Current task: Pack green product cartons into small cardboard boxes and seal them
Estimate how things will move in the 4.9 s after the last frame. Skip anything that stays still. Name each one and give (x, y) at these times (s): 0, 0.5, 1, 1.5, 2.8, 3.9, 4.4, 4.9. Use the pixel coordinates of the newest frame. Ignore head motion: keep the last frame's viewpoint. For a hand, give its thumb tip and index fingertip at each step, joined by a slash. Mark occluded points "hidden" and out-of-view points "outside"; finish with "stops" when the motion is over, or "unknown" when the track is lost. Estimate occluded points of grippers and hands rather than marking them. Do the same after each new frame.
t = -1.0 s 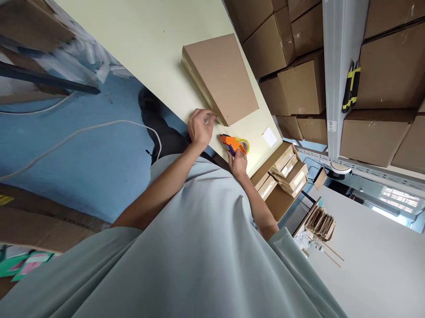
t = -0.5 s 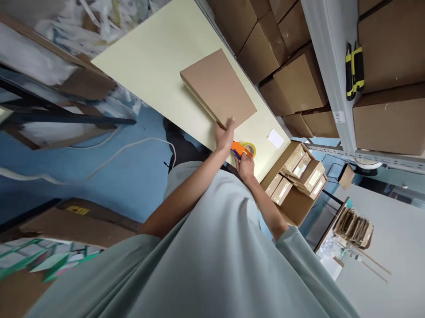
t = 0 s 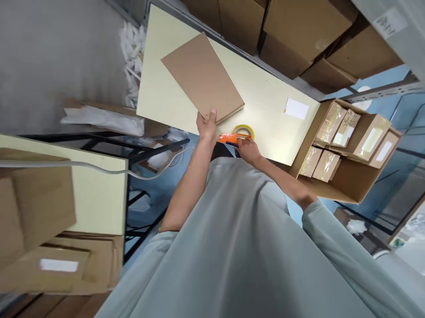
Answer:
small brown cardboard box: (203, 79) (204, 81) (206, 82) hidden (207, 94) (193, 94) stops
orange and blue tape dispenser: (236, 137) (258, 141) (262, 108) (221, 125) (263, 103) (259, 144) (253, 109) (256, 96)
right hand: (235, 147)/(238, 141) (257, 150)/(259, 145) (261, 115)/(264, 115) (229, 132)/(220, 125) (265, 107)/(268, 114) (261, 149)/(255, 143) (252, 118)/(253, 112) (244, 96)/(247, 103)

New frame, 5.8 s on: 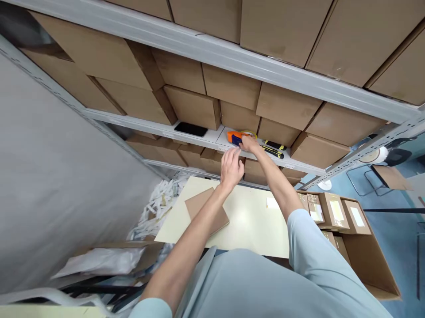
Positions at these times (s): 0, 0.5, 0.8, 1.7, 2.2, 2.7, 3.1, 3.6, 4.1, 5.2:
small brown cardboard box: (207, 210) (209, 210) (210, 212) (209, 213) (213, 213) (228, 215) (229, 215) (244, 201) stops
left hand: (239, 163)/(242, 152) (221, 219)/(225, 216) (228, 225)/(225, 214) (218, 211)/(215, 201) (210, 189)/(208, 197) (214, 215)/(214, 216) (225, 215)/(215, 215) (230, 209)/(227, 206) (229, 206)/(228, 197) (271, 211)/(273, 205)
right hand: (240, 144)/(242, 142) (238, 179)/(242, 173) (235, 229)/(236, 225) (234, 217)/(234, 221) (241, 217)/(233, 215) (251, 218)/(249, 218) (244, 213)/(249, 218) (254, 217)/(260, 211) (266, 217)/(261, 212) (282, 199)/(281, 202)

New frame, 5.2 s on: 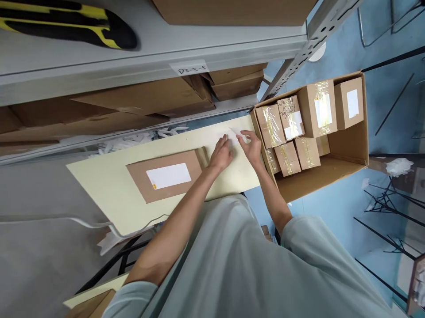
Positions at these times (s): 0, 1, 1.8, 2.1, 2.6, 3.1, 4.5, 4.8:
white label with yellow mark: (234, 139) (250, 132) (255, 146) (194, 183) (106, 252) (54, 287) outside outside
left hand: (230, 151)/(231, 139) (238, 144)/(242, 131) (245, 139)/(248, 137) (188, 202)/(201, 189) (103, 241)/(122, 231) (86, 284)/(97, 257) (46, 317)/(64, 296) (69, 301)/(84, 289)
right hand: (236, 133)/(239, 134) (255, 132)/(254, 134) (252, 162)/(253, 151) (201, 195)/(202, 188) (112, 265)/(155, 235) (52, 292)/(115, 252) outside/(89, 283) outside/(106, 276)

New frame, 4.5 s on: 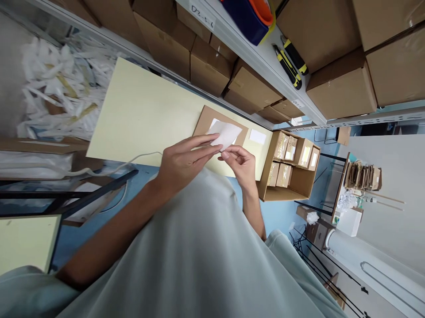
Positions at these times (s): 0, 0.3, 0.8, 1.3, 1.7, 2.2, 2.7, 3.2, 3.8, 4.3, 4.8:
white label with yellow mark: (226, 135) (224, 133) (230, 150) (205, 155) (67, 120) outside (40, 113) (211, 138) (237, 147) (239, 156) (232, 160)
left hand: (215, 150)/(222, 146) (217, 151)/(225, 151) (221, 159)/(226, 154) (198, 149)/(200, 154) (0, 125)/(35, 138) outside (48, 148)/(78, 146) (197, 156)/(206, 159) (231, 162)/(233, 164) (237, 168)/(229, 172) (232, 172)/(221, 178)
right hand: (220, 152)/(220, 151) (222, 153)/(223, 154) (220, 156)/(218, 157) (199, 159)/(205, 162) (183, 133)/(187, 136) outside (59, 84)/(109, 104) (218, 139)/(222, 141) (240, 150)/(240, 151) (243, 144)/(240, 143) (237, 142)/(232, 142)

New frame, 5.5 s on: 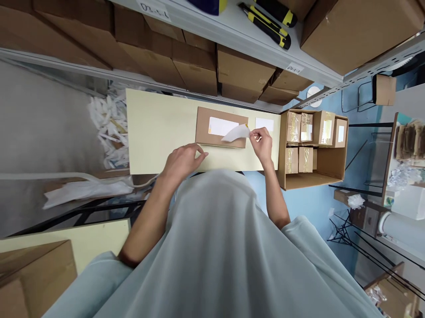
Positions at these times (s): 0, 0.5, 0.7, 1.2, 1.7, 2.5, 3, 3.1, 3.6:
white label with yellow mark: (236, 133) (216, 149) (220, 140) (222, 129) stops
left hand: (209, 153)/(205, 154) (211, 142)/(208, 143) (209, 141)/(204, 140) (207, 124)/(206, 125) (208, 125)/(207, 126) (215, 133)/(208, 126) (209, 125)/(205, 116) (212, 127)/(210, 117) (220, 133)/(216, 119)
right hand: (249, 133)/(248, 136) (224, 155)/(226, 159) (236, 141)/(237, 145) (235, 128)/(237, 134) (235, 129)/(236, 134) (236, 132)/(237, 135) (224, 133)/(226, 123) (220, 133)/(223, 122) (229, 133)/(232, 123)

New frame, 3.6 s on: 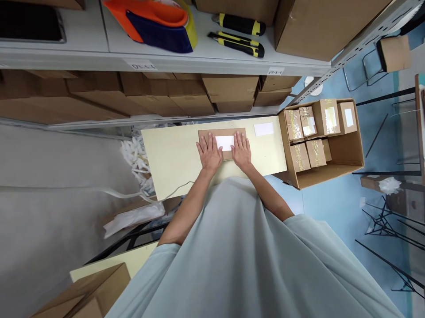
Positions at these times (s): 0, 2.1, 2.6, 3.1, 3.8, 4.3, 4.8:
small brown cardboard box: (222, 144) (221, 153) (220, 156) (212, 153) (316, 155) (337, 152) (337, 152)
left hand: (222, 147)/(217, 135) (198, 159)/(198, 156) (200, 159)/(199, 156) (197, 159)/(193, 155) (322, 149)/(316, 141) (345, 149)/(341, 146) (297, 167)/(289, 165)
right hand: (231, 145)/(232, 134) (239, 150)/(239, 145) (238, 152)/(240, 146) (234, 150)/(236, 144) (346, 169)/(339, 163) (345, 164)/(340, 165) (325, 165)/(320, 165)

